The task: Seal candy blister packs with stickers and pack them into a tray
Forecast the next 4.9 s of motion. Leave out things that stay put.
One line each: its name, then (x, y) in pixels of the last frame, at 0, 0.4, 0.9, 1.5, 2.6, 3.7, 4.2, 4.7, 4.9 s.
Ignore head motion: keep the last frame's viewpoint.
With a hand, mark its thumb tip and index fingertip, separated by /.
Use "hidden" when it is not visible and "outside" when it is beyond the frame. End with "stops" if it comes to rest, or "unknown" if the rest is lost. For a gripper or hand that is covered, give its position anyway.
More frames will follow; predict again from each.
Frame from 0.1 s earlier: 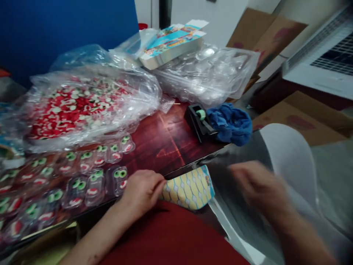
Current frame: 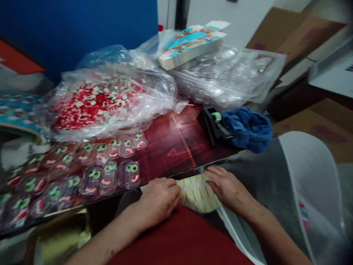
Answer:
clear blister pack with eyes-and-mouth candy: (131, 174) (131, 174) (131, 174) (131, 174) (131, 174) (131, 174) (130, 173) (148, 162) (148, 160)
yellow sticker backing sheet: (197, 193) (212, 201) (211, 200) (214, 204) (214, 202) (205, 199) (172, 192) stops
blue printed sticker strip: (225, 190) (225, 190) (230, 194) (236, 198) (234, 180) (189, 179) (156, 177) (159, 165) (135, 167)
left hand: (178, 195)/(177, 197) (210, 195)/(216, 184) (215, 177)/(218, 180) (219, 181)/(222, 183) (219, 178)/(217, 181) (214, 179)/(215, 170) (128, 188)/(125, 174) (142, 178)/(144, 168) (136, 183)/(142, 174)
right hand: (211, 178)/(206, 177) (224, 180)/(214, 177) (230, 190)/(219, 182) (232, 182)/(228, 186) (232, 186)/(227, 181) unknown

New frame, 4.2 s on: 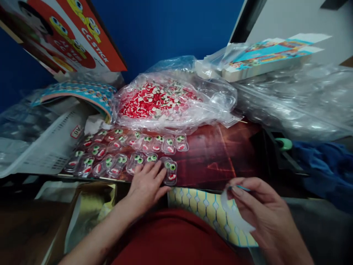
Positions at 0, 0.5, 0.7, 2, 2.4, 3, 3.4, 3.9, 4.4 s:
clear blister pack with eyes-and-mouth candy: (169, 171) (193, 167) (194, 165) (194, 165) (194, 165) (194, 165) (195, 166) (195, 164) (191, 153)
blue printed sticker strip: (236, 188) (227, 181) (202, 174) (197, 168) (197, 168) (196, 168) (198, 171) (197, 169) (192, 156)
left hand: (169, 184)/(167, 170) (189, 181)/(189, 171) (188, 183)/(188, 177) (191, 166)/(182, 169) (191, 167)/(181, 163) (197, 178)/(201, 171) (196, 182)/(201, 176) (200, 163)/(192, 165) (196, 152)/(190, 153)
right hand: (241, 188)/(244, 194) (234, 180)/(241, 184) (214, 175)/(218, 180) (203, 166)/(208, 171) (204, 166)/(208, 171) (208, 164)/(211, 153) (198, 162)/(199, 163) (200, 162)/(201, 150) (221, 151)/(220, 149)

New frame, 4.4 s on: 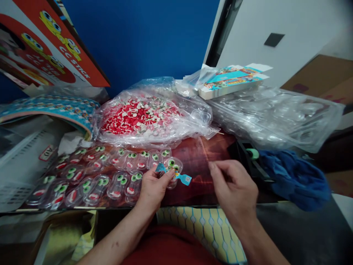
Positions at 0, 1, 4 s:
clear blister pack with eyes-and-mouth candy: (172, 172) (187, 180) hidden
yellow sticker backing sheet: (203, 228) (203, 228) outside
blue printed sticker strip: (174, 174) (187, 184) hidden
left hand: (178, 169)/(173, 170) (188, 181)/(189, 179) (166, 247)/(168, 189)
right hand: (200, 167)/(200, 165) (192, 178)/(187, 185) (251, 249)/(246, 227)

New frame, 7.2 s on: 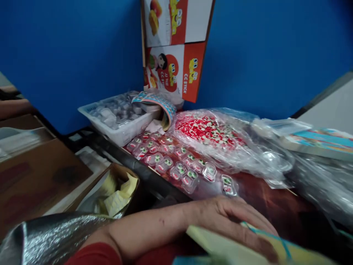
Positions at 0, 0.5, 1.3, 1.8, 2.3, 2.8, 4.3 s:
yellow sticker backing sheet: hidden (99, 182) (116, 198) stops
blue sheet of printed stickers: hidden hidden outside (275, 262) (274, 252) (278, 253) (248, 256)
blue printed sticker strip: hidden hidden (207, 216) (207, 216) (207, 216) (209, 215) (235, 200)

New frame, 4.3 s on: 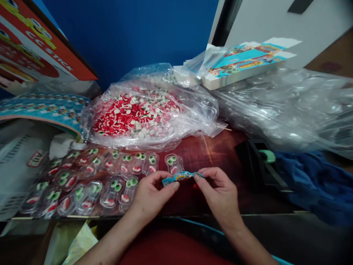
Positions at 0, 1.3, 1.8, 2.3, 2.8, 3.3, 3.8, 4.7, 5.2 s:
clear blister pack with eyes-and-mouth candy: (174, 164) (174, 164) (174, 164) (174, 164) (174, 164) (174, 164) (172, 163) (178, 164) (181, 182)
blue printed sticker strip: (183, 176) (176, 165) (177, 166) (177, 166) (175, 166) (175, 164) (172, 165) (180, 161) (183, 177)
left hand: (177, 182)/(173, 177) (166, 167)/(169, 165) (172, 170)/(170, 171) (173, 170)/(169, 165) (176, 176)/(178, 167) (177, 177)/(179, 168) (178, 178)/(180, 170) (174, 176)/(171, 166) (186, 176)/(182, 176)
right hand: (197, 174)/(200, 177) (183, 160)/(184, 163) (184, 159)/(185, 162) (184, 159)/(185, 162) (182, 158)/(185, 162) (183, 159)/(184, 162) (177, 156)/(174, 156) (178, 156)/(177, 155) (186, 165)/(187, 174)

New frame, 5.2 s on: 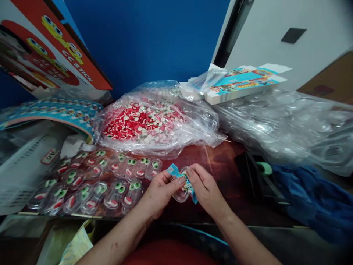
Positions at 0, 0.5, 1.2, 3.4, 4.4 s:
clear blister pack with eyes-and-mouth candy: (183, 186) (180, 186) (175, 174) outside hidden
blue sheet of printed stickers: (207, 240) (207, 240) (207, 240) (224, 260) (213, 242)
blue printed sticker strip: (184, 183) (182, 183) (171, 170) hidden hidden
left hand: (188, 179)/(185, 180) (186, 179)/(183, 180) (179, 171)/(176, 173) (191, 237)/(194, 224) (164, 220)/(165, 216)
right hand: (189, 170)/(188, 179) (186, 172)/(185, 178) (196, 172)/(195, 170) outside (172, 217)/(165, 206)

